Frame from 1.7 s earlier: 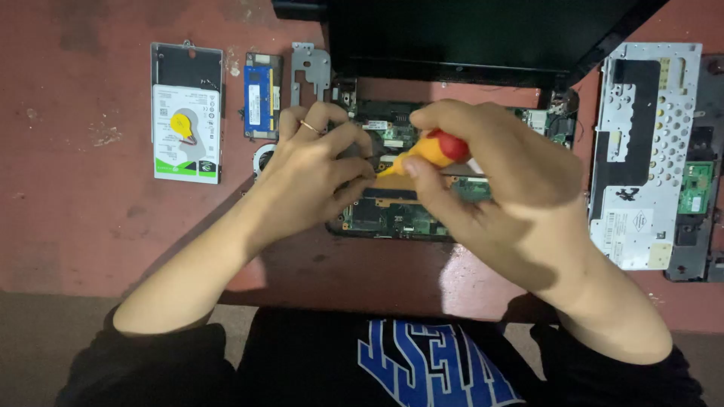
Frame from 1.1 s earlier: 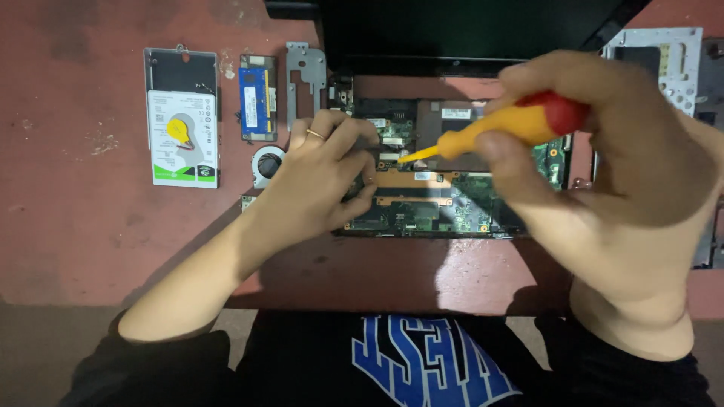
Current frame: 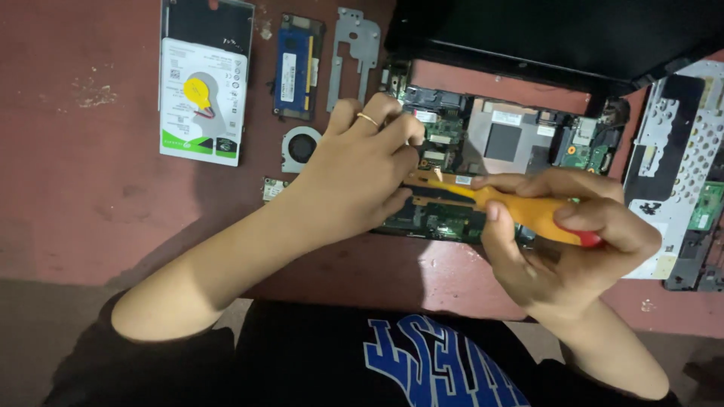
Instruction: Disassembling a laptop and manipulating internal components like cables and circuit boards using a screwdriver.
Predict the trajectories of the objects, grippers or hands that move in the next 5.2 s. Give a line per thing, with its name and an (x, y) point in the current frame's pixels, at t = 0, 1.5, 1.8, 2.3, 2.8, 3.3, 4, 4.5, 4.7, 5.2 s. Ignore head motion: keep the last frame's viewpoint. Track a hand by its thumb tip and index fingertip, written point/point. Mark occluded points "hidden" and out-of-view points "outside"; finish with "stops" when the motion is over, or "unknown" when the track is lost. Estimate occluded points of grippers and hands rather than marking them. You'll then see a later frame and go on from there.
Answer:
yellow screwdriver with red cap: (515, 209) (463, 192) (462, 186) (454, 205) (460, 204) (454, 204) (493, 197) (512, 192) (519, 195) (656, 209)
left hand: (404, 190)/(397, 162) (416, 190)/(426, 150) (419, 186)/(460, 181) (452, 207)/(452, 183) (450, 202)/(467, 149) (409, 197)/(412, 155) (407, 184)/(405, 164) (412, 175)/(407, 166) (422, 180)/(411, 165) (330, 192)/(323, 189)
right hand: (493, 200)/(578, 220) (473, 209)/(454, 188) (451, 232)/(412, 203) (435, 228)/(437, 183) (427, 213)/(440, 179) (482, 224)/(445, 192) (496, 202)/(499, 180) (516, 200)/(545, 195) (524, 204)/(557, 196) (640, 206)/(652, 195)

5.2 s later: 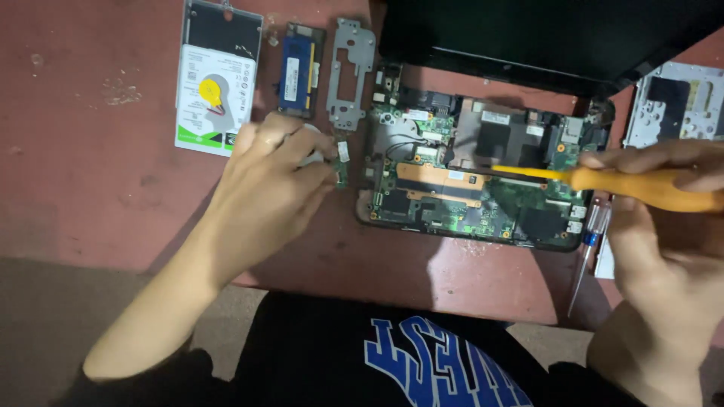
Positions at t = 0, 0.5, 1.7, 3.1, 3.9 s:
yellow screwdriver with red cap: (628, 184) (652, 201) (575, 273) (580, 251) (576, 254)
copper heatsink plate with black strip: (440, 185) (440, 185) (459, 191) (236, 231) (193, 175)
left hand: (330, 182)/(324, 178) (312, 191)/(313, 185) (431, 202)/(435, 166) (253, 258)/(217, 229) (209, 209)/(177, 177)
right hand: (616, 185)/(627, 175) (666, 209)/(662, 186) (578, 253)/(602, 214) (491, 243)/(491, 228) (536, 249)/(536, 237)

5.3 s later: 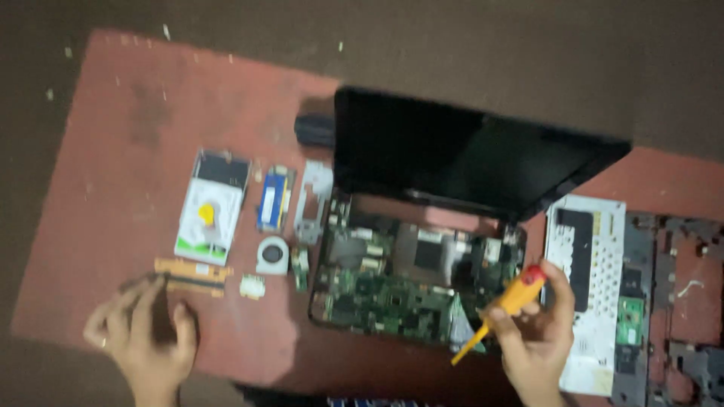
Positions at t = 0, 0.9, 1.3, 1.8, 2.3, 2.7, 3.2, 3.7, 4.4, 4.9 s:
yellow screwdriver with red cap: (503, 310) (504, 310) (525, 322) (567, 321) (592, 313) (582, 310) (620, 346) (668, 338) (532, 329) (511, 340)
left hand: (175, 303)/(160, 283) (226, 292)/(224, 272) (382, 348)/(404, 344) (403, 337)/(411, 317) (400, 321)/(395, 267) (394, 306)/(392, 266) (402, 336)/(423, 305) (403, 342)/(427, 303) (402, 338)/(424, 302) (373, 352)/(381, 333)
right hand: (496, 308)/(542, 263) (489, 309)/(552, 283) (504, 328)/(576, 312) (552, 311)/(647, 338) (584, 307)/(673, 374) (583, 310)/(640, 357) (606, 330)/outside (661, 323)/outside (532, 323)/(537, 282) (509, 313)/(522, 287)

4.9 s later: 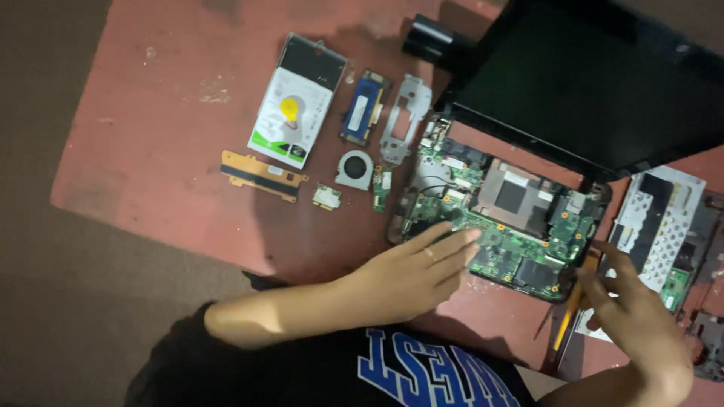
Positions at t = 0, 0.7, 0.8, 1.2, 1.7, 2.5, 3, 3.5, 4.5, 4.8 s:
small narrow green circuit board: (381, 188) (381, 188) (381, 188) (384, 194) (384, 191) (419, 214) (409, 213) (409, 219) (414, 218) (418, 214)
short white ribbon cable: hidden hidden hidden hidden hidden (434, 202) (459, 204) (475, 204) stops
left hand: (453, 285)/(462, 269) (362, 245)/(363, 181) (368, 230)/(378, 157) (372, 219)/(383, 155) (376, 209)/(388, 158) (412, 239)/(436, 182) (392, 237)/(418, 179) (394, 244)/(418, 191) (411, 195)/(413, 191) (410, 194)/(417, 187)
right hand: (584, 269)/(592, 248) (448, 237)/(454, 213) (416, 228)/(420, 209) (394, 199)/(400, 181) (386, 183)/(395, 179) (437, 209)/(440, 200) (461, 210)/(462, 202) (473, 204)/(476, 199) stops

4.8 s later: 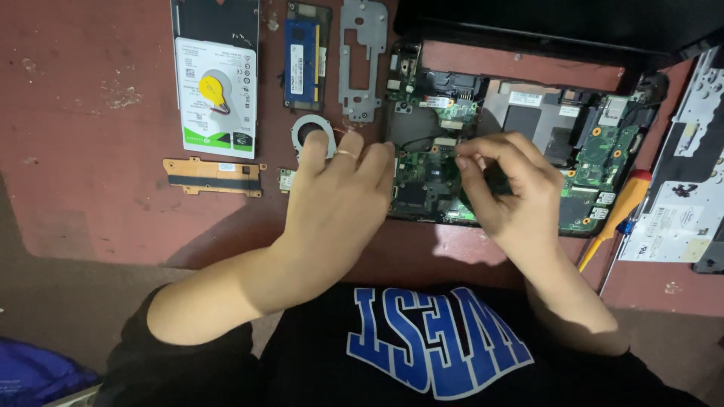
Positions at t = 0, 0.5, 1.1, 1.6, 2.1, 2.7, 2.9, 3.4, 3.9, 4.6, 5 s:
small narrow green circuit board: (395, 181) hidden hidden hidden hidden (384, 171) (387, 174) hidden hidden hidden (376, 169)
short white ribbon cable: (460, 156) (462, 155) (461, 155) (458, 155) (467, 154) (464, 155) (463, 155) (461, 155) (461, 157) (432, 196) (415, 210)
left hand: (379, 159)/(387, 146) (379, 159)/(379, 176) (369, 153)/(374, 181) (367, 165)/(371, 174) (369, 160)/(383, 169) (380, 196)/(378, 139) (374, 198)/(386, 147) (365, 195)/(383, 146) (368, 162)/(392, 145) (409, 202)/(426, 179) (407, 204)/(413, 198)
right hand: (463, 156)/(463, 150) (466, 155)/(464, 150) (464, 154)/(462, 150) (462, 157)/(458, 148) (458, 158)/(453, 147) (460, 158)/(452, 149) (460, 157)/(452, 148) (456, 160)/(449, 149) (457, 159)/(450, 150) (445, 196)/(446, 151) (430, 208)/(433, 164)

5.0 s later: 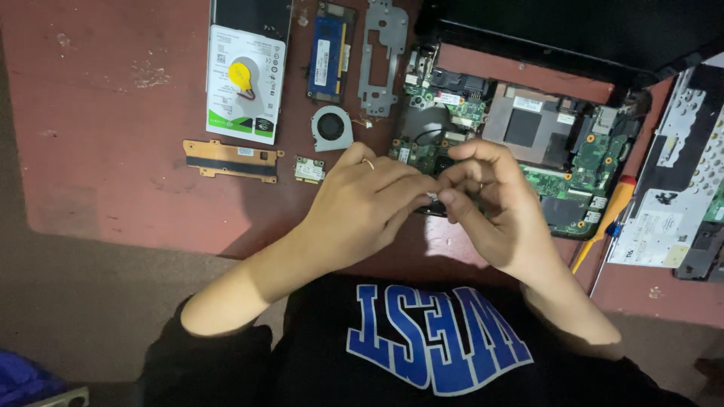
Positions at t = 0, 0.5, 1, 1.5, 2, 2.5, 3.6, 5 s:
short white ribbon cable: (433, 197) (441, 182) (434, 179) (437, 191) (434, 193) (431, 195) (420, 197) (417, 187)
left hand: (427, 190)/(434, 185) (398, 178)/(398, 177) (393, 170)/(396, 175) (398, 173)/(397, 178) (397, 169)/(394, 180) (402, 174)/(398, 183) (400, 203)/(414, 196) (395, 166)/(393, 183)
right hand: (446, 197)/(452, 154) (456, 181)/(448, 178) (444, 179)/(436, 178) (447, 185)/(439, 190) (446, 187)/(438, 192) (444, 191)/(434, 192) (424, 208)/(414, 209) (426, 195)/(421, 188)

